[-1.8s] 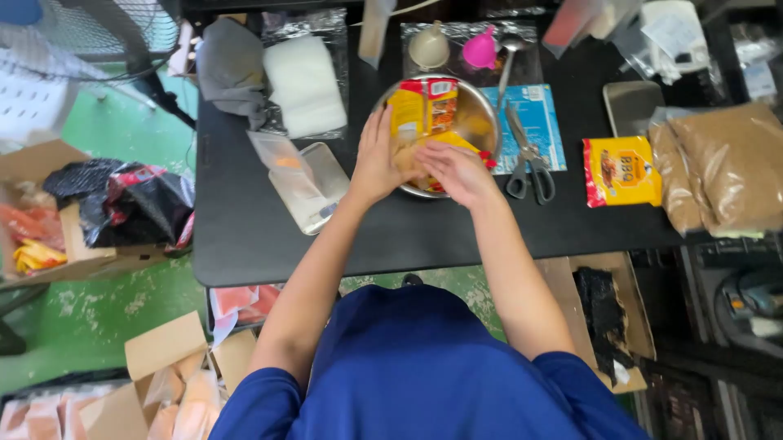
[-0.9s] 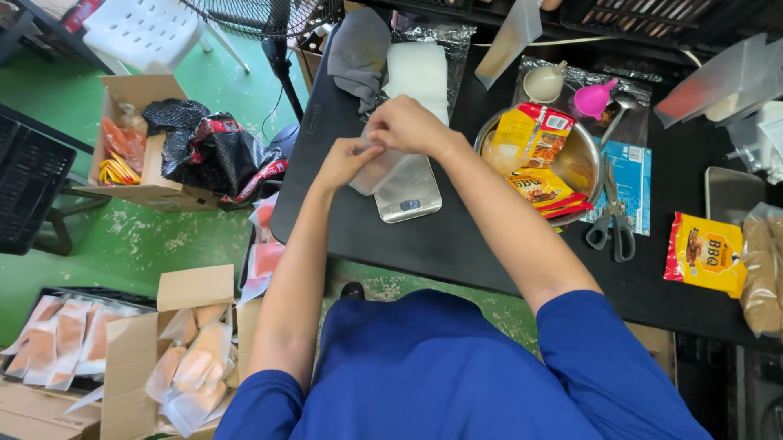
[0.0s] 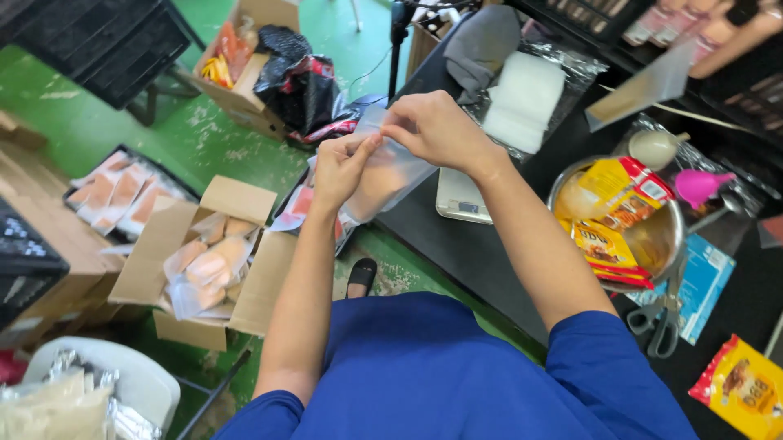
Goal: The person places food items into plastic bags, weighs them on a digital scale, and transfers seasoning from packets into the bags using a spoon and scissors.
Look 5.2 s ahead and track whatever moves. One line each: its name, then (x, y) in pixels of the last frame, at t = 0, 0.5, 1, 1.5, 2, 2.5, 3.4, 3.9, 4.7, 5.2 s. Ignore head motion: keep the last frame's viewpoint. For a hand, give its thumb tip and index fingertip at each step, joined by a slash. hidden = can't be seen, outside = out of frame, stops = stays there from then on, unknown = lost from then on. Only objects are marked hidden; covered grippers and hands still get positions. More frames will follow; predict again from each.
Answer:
clear pouch of orange powder: (382, 174) (393, 179) (431, 163) (424, 113) (444, 114) (435, 114) stops
clear stand-up pouch: hidden hidden hidden hidden hidden hidden hidden hidden (522, 107) (525, 76)
left hand: (385, 135)/(393, 144) (398, 145)/(403, 156) (440, 133)/(439, 141) (407, 101)/(403, 88) (436, 82)/(445, 69) (589, 109)/(597, 107) (603, 260)/(612, 278) (564, 170)/(558, 174) (522, 129)/(514, 131) (519, 98)/(512, 99)
right hand: (383, 130)/(391, 135) (432, 151)/(445, 157) (486, 155)/(488, 161) (469, 98)/(463, 96) (476, 111)/(481, 103) (598, 130)/(602, 117) (593, 137)/(587, 125) (575, 185)/(561, 196) (579, 200)/(584, 182) (574, 177)/(580, 163)

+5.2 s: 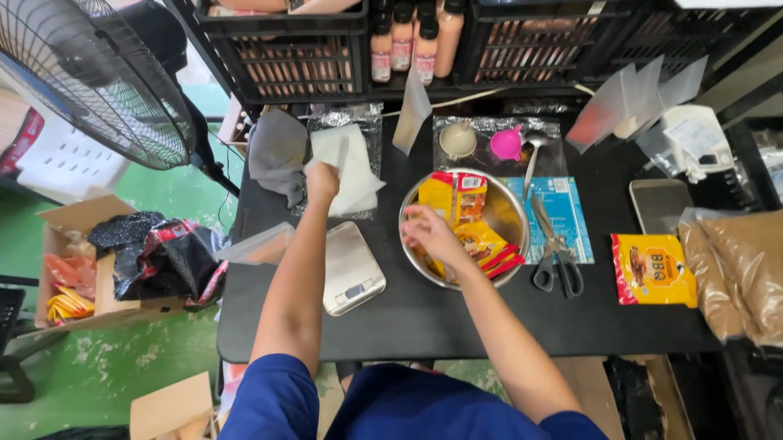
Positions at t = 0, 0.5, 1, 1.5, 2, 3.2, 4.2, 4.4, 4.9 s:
clear stand-up pouch: (328, 153) (401, 172) (423, 212) (440, 230) (490, 227) (445, 234) (390, 244) (394, 250) (343, 272)
clear wide funnel: hidden hidden hidden hidden hidden hidden (437, 196) (407, 209) (334, 232)
left hand: (337, 172)/(333, 174) (395, 203)/(396, 202) (396, 232)/(398, 234) (450, 226)/(443, 206) (439, 214)/(426, 192) (417, 233)/(379, 207) (414, 265)/(390, 204) (419, 243)/(378, 194) (376, 266)/(316, 227)
right hand: (405, 227)/(404, 210) (405, 195)/(394, 202) (420, 235)/(417, 236) (452, 243)/(453, 244) (518, 263)/(527, 250) (476, 255)/(482, 232) (461, 218)/(456, 212) (448, 221)/(447, 193) (459, 216)/(471, 205)

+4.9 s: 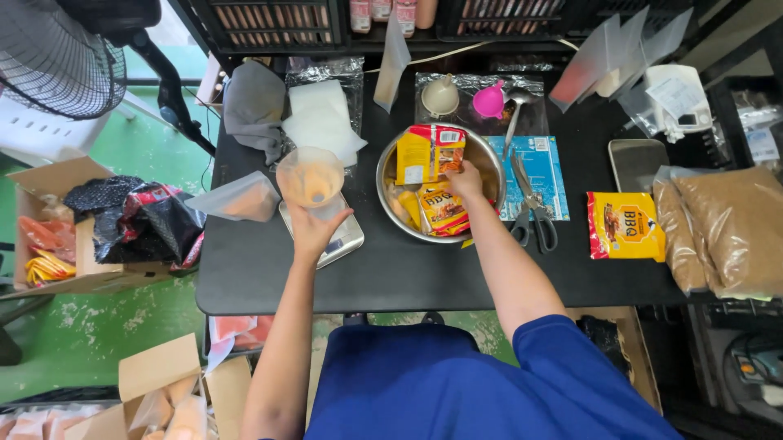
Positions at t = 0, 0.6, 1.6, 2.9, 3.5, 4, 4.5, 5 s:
yellow BBQ seasoning packet: (431, 154) (408, 118) (441, 125) (286, 123) (282, 133) (275, 135) (267, 135) (269, 130)
left hand: (354, 213)/(292, 173) (343, 163)/(292, 135) (394, 90)/(404, 97) (262, 164)/(262, 157) (264, 173)/(261, 164) (259, 173)/(259, 169) stops
right hand: (441, 172)/(453, 162) (450, 120)/(450, 111) (492, 130)/(492, 123) (367, 120)/(364, 124) (339, 131)/(337, 123) (331, 148)/(329, 120) (326, 144)/(318, 115) (325, 155)/(317, 102)

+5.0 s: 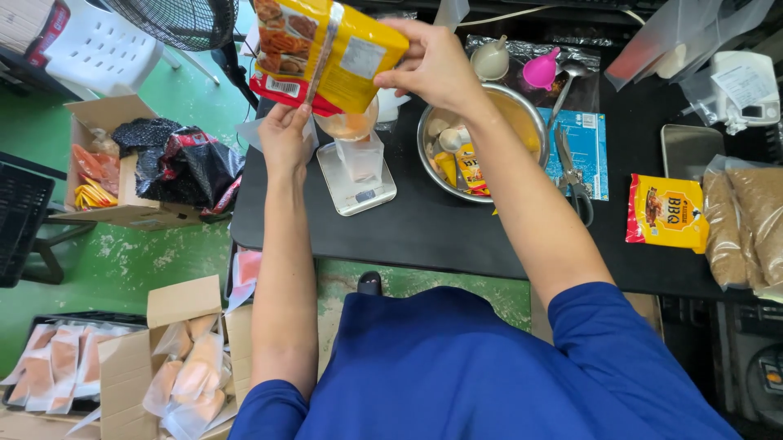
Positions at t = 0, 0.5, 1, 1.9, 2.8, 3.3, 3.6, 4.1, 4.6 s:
yellow BBQ seasoning packet: (324, 54) (335, 57) (389, 38) (670, 207) (697, 199) (677, 214) (661, 213) (676, 215) (676, 215)
yellow BBQ seasoning packet: (668, 213) (668, 213) (668, 213) hidden (663, 162) (629, 195) (640, 199) (629, 201) (629, 201)
yellow BBQ seasoning packet: (472, 169) (472, 169) (472, 169) (472, 169) (472, 169) (472, 169) (472, 169) (518, 150) (565, 79)
grey-handled scissors: (571, 178) (571, 178) (571, 178) (586, 173) (572, 176) stops
left hand: (307, 103)/(306, 104) (302, 101)/(303, 100) (332, 69)/(331, 55) (592, 210)/(584, 185) (636, 158)/(636, 152) (631, 252)/(631, 250) (605, 217)/(615, 218) (460, 165)/(443, 165) (498, 133)/(501, 83)
right hand: (377, 81)/(377, 25) (373, 84)/(374, 71) (413, 77)/(412, 73) (640, 211)/(624, 212) (672, 220)/(672, 229) (666, 234)/(667, 243) (656, 232)/(653, 239) (497, 172)/(505, 158) (501, 116)/(498, 98)

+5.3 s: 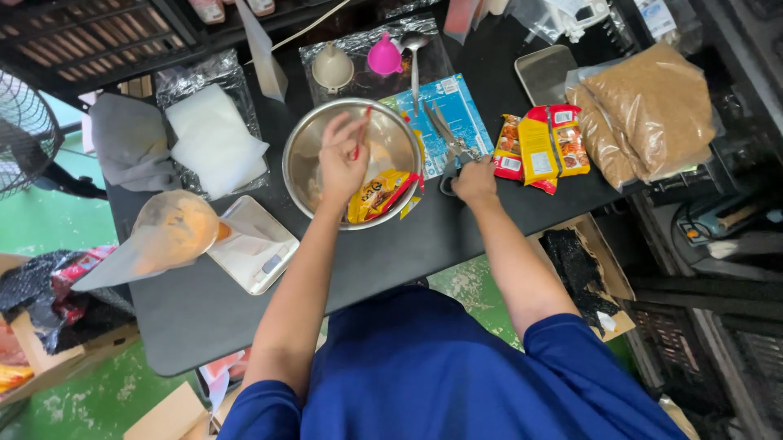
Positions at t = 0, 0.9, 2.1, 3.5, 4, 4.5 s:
yellow BBQ seasoning packet: (362, 137) (364, 164) (358, 165) (356, 160) (357, 159) (349, 149)
grey-handled scissors: (456, 152) (381, 113) (381, 108) (367, 130) (360, 125) (369, 94)
left hand: (363, 145)/(356, 162) (364, 164)/(366, 154) (368, 155)/(357, 139) (361, 155)/(359, 148) (365, 154)/(364, 145) (346, 150)/(342, 143)
right hand: (451, 182)/(473, 171) (374, 170)/(385, 142) (369, 155)/(383, 140) (384, 164)/(372, 157) (383, 162)/(368, 150) (352, 142)/(367, 126)

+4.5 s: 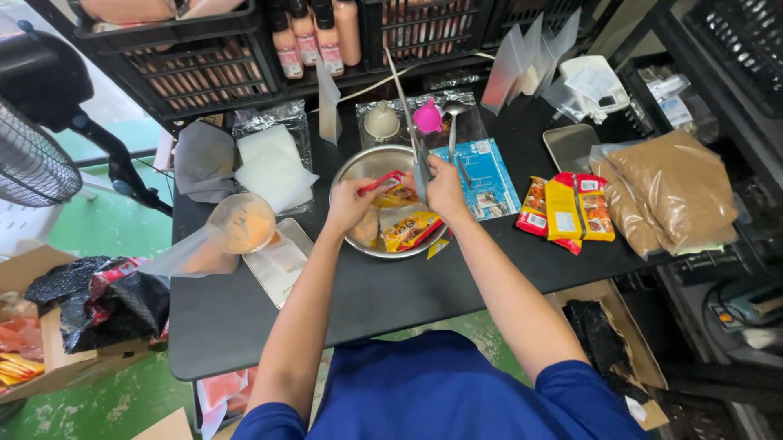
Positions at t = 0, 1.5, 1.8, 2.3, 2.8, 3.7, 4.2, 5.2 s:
yellow BBQ seasoning packet: (389, 189) (440, 197) (448, 196) (451, 203) (406, 173) (368, 198) (365, 182) (268, 162)
grey-handled scissors: (415, 144) (512, 198) (523, 202) (519, 201) (470, 225) (456, 227) stops
left hand: (386, 191)/(383, 185) (455, 175)/(449, 172) (463, 177)/(457, 175) (472, 185)/(462, 184) (403, 171)/(399, 169) (361, 193)/(354, 161) (343, 183)/(338, 172) (209, 188)/(196, 180)
right hand: (394, 182)/(408, 171) (503, 233)/(526, 227) (510, 237)/(533, 235) (507, 232)/(524, 238) (461, 245)/(479, 243) (379, 196)/(362, 193) (380, 197)/(382, 173) (290, 174)/(285, 134)

